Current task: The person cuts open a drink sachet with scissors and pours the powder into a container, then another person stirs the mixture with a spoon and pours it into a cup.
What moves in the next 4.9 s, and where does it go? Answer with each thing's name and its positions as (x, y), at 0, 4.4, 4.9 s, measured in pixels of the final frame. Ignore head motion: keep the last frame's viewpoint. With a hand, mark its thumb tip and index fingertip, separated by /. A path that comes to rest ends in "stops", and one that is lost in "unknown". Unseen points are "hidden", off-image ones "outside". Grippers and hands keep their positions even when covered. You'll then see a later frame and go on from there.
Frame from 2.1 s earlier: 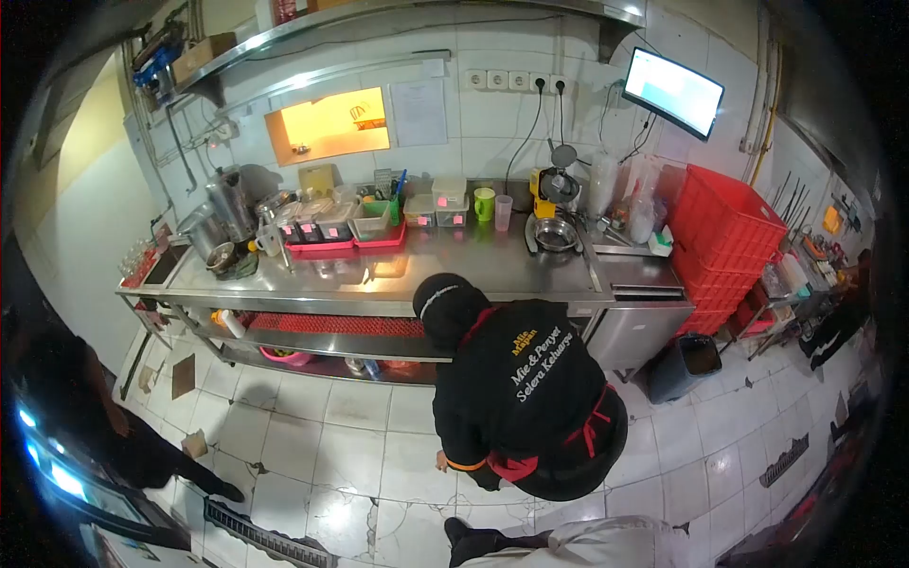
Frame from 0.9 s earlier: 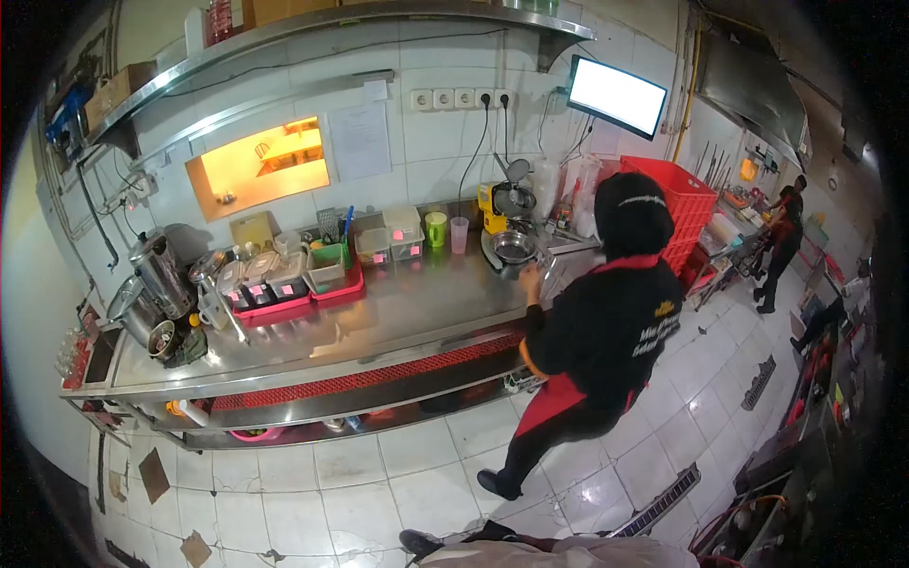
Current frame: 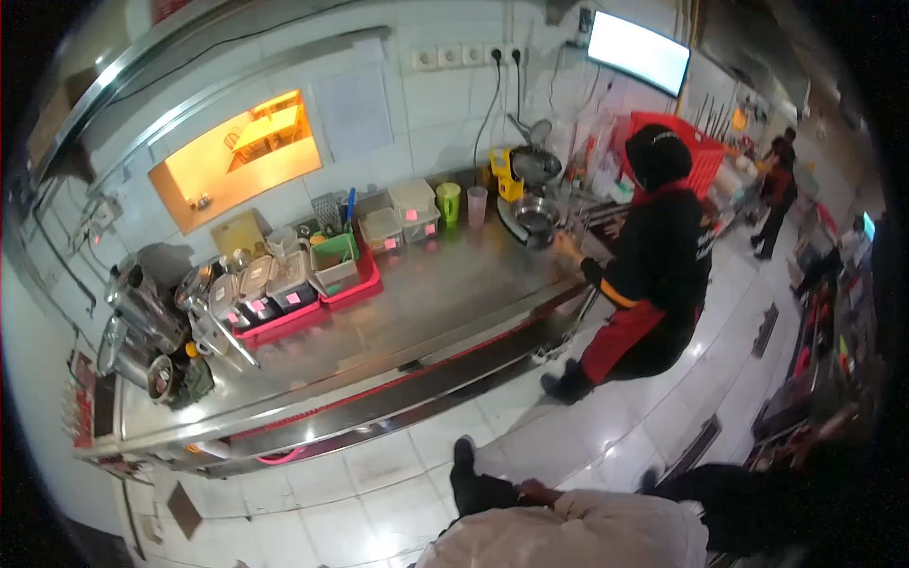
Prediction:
left hand: (384, 527)/(382, 525) (313, 404)/(311, 398) (305, 406)/(300, 402)
right hand: (513, 499)/(507, 493) (508, 318)/(518, 316) (521, 307)/(526, 315)

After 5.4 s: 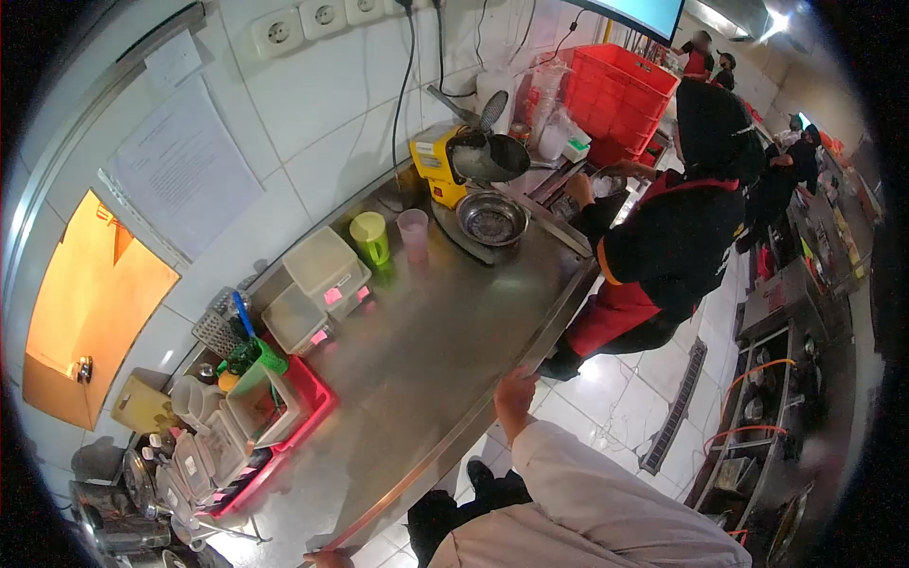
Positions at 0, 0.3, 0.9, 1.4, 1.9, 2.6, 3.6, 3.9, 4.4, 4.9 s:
translucent lidded food container: (325, 267) (325, 267) (325, 267) (325, 267) (325, 267) (325, 267) (380, 319) (387, 336) stops
translucent square container lid: hidden hidden hidden hidden hidden hidden (324, 279) (324, 279) (329, 279) (372, 312)
left hand: (331, 548)/(320, 548) (331, 547)/(320, 548) (338, 555)/(316, 545) (319, 544)/(319, 559) (312, 555)/outside outside outside outside outside outside
right hand: (521, 368)/(530, 371) (524, 365)/(531, 372) (520, 364)/(530, 372) (519, 363)/(530, 371) (520, 358)/(535, 364) (323, 366)/(349, 338) (365, 353)/(376, 318) (374, 370)/(395, 327) (345, 286)/(363, 270) (383, 298)/(393, 282)

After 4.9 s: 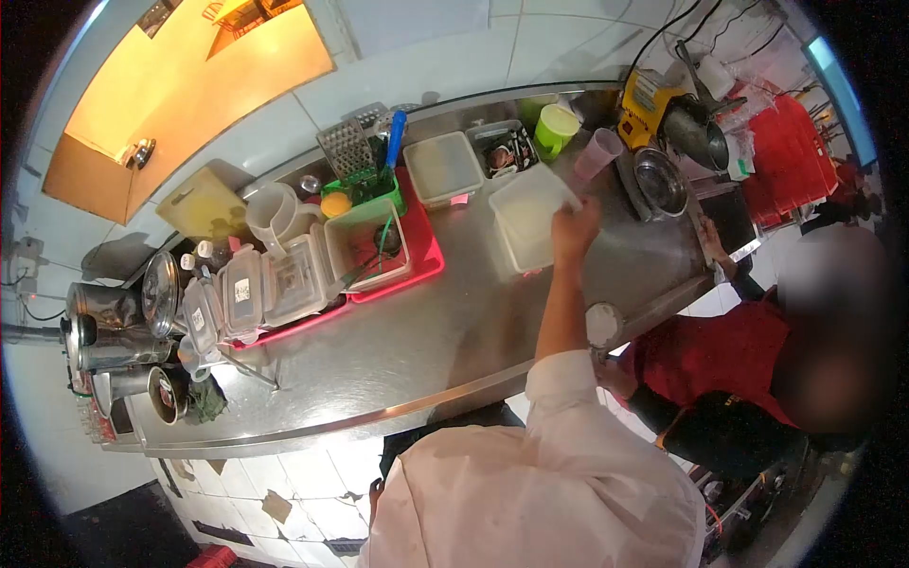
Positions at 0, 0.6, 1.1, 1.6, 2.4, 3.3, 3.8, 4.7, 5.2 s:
dark chocolate drink sachet: (506, 153) (504, 145) (484, 154) (287, 436) (267, 476) (215, 435) (212, 457) (138, 471) (182, 519)
translucent plastic measuring jug: (274, 213) (274, 213) (274, 213) (274, 213) (267, 197) (296, 388) stops
clear plastic measuring jug: (196, 358) (196, 358) (196, 358) (196, 358) (196, 358) (196, 358) (196, 358) (122, 433) (95, 379)
left hand: (382, 476)/(372, 473) (366, 479)/(367, 476) (335, 477)/(342, 481) (296, 437)/(305, 411) (266, 472)/(263, 468) (212, 432)/(215, 415) (211, 456)/(207, 445) (127, 457)/(135, 459) (179, 513)/(180, 512)
right hand: (563, 200)/(580, 191) (493, 153)/(510, 156) (504, 162)/(511, 164) (290, 413)/(298, 411) (261, 220)/(267, 223) (287, 421)/(292, 421) (187, 393)/(199, 383) (125, 433)/(130, 439) (103, 399)/(103, 392)

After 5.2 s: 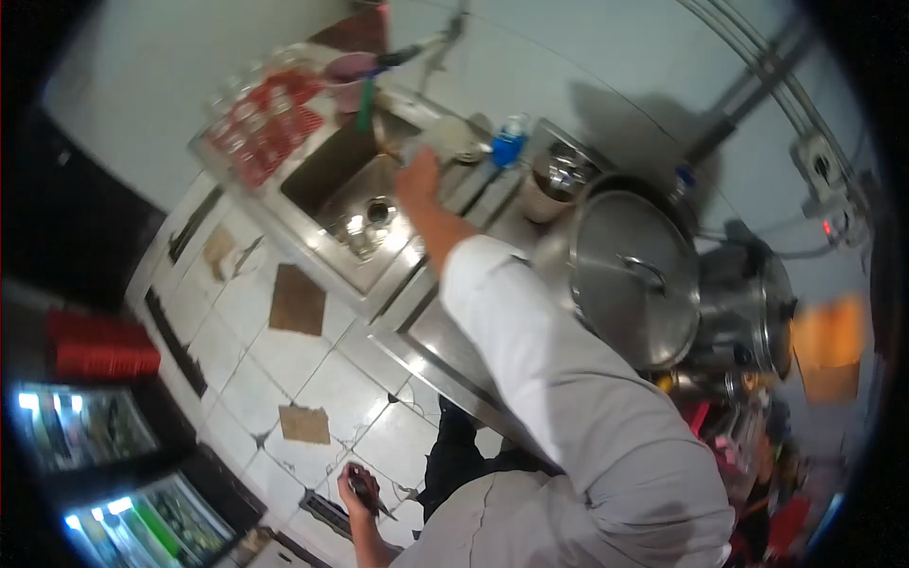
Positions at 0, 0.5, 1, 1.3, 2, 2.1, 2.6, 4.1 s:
dark chocolate drink sachet: (369, 494) (407, 431) (789, 337) (786, 316) (763, 375) (748, 372) (691, 357) (728, 345)
clear plastic measuring jug: (442, 145) (456, 206) (649, 450) (682, 481) (822, 360) (813, 342) (767, 319) (832, 377)
steel water boiler lid with black knob: (775, 315) (775, 315) (777, 320) (763, 300) (725, 326) (709, 321) (658, 300) (693, 295)
left hand: (340, 465)/(354, 468) (422, 384)/(418, 383) (810, 347)/(806, 319) (799, 327)/(797, 301) (784, 366)/(787, 334) (770, 361)/(773, 327) (730, 334)/(722, 297) (757, 324)/(756, 301)
right hand: (404, 175)/(414, 167) (476, 217)/(458, 229) (648, 476)/(642, 472) (681, 503)/(666, 503) (827, 395)/(829, 385) (823, 371)/(823, 363) (781, 323)/(779, 325) (853, 417)/(842, 420)

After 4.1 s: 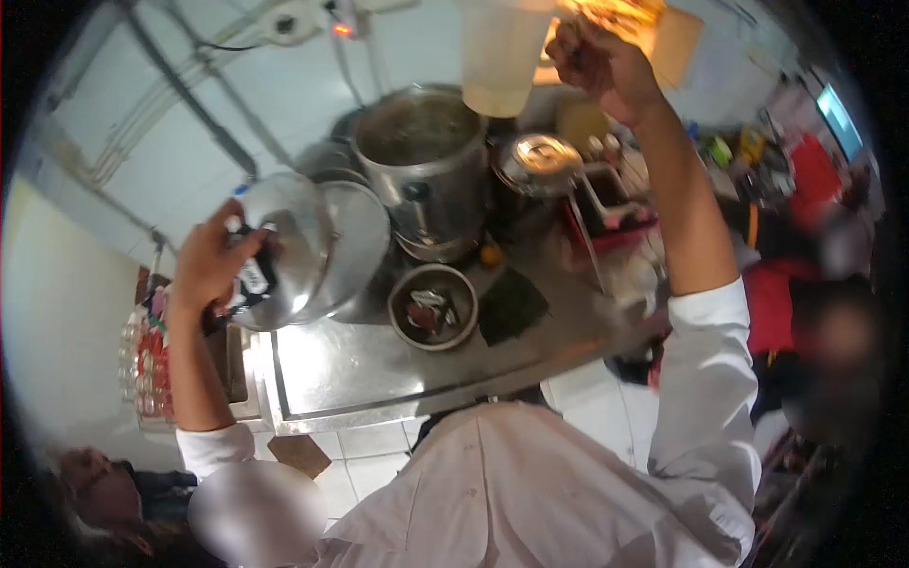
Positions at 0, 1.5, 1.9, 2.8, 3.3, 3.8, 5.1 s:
dark chocolate drink sachet: (246, 277) (246, 281) (250, 281) (228, 281) (249, 218) (409, 115) (576, 330)
clear plastic measuring jug: (501, 57) (674, 297) (675, 294) (659, 300) (567, 279) (560, 272) (564, 266)
steel water boiler lid with black knob: (273, 251) (286, 246) (290, 247) (267, 241) (308, 179) (432, 117) (425, 121)
left hand: (255, 232)/(241, 227) (263, 222)/(252, 217) (264, 224)/(253, 219) (242, 215)/(232, 216) (285, 144)/(271, 143) (442, 83)/(419, 85) (577, 306)/(567, 301)
right hand: (585, 18)/(577, 45) (682, 272)/(683, 278) (684, 268)/(682, 276) (677, 313)/(673, 318) (587, 287)/(580, 303) (576, 282)/(569, 297) (576, 322)/(573, 322)

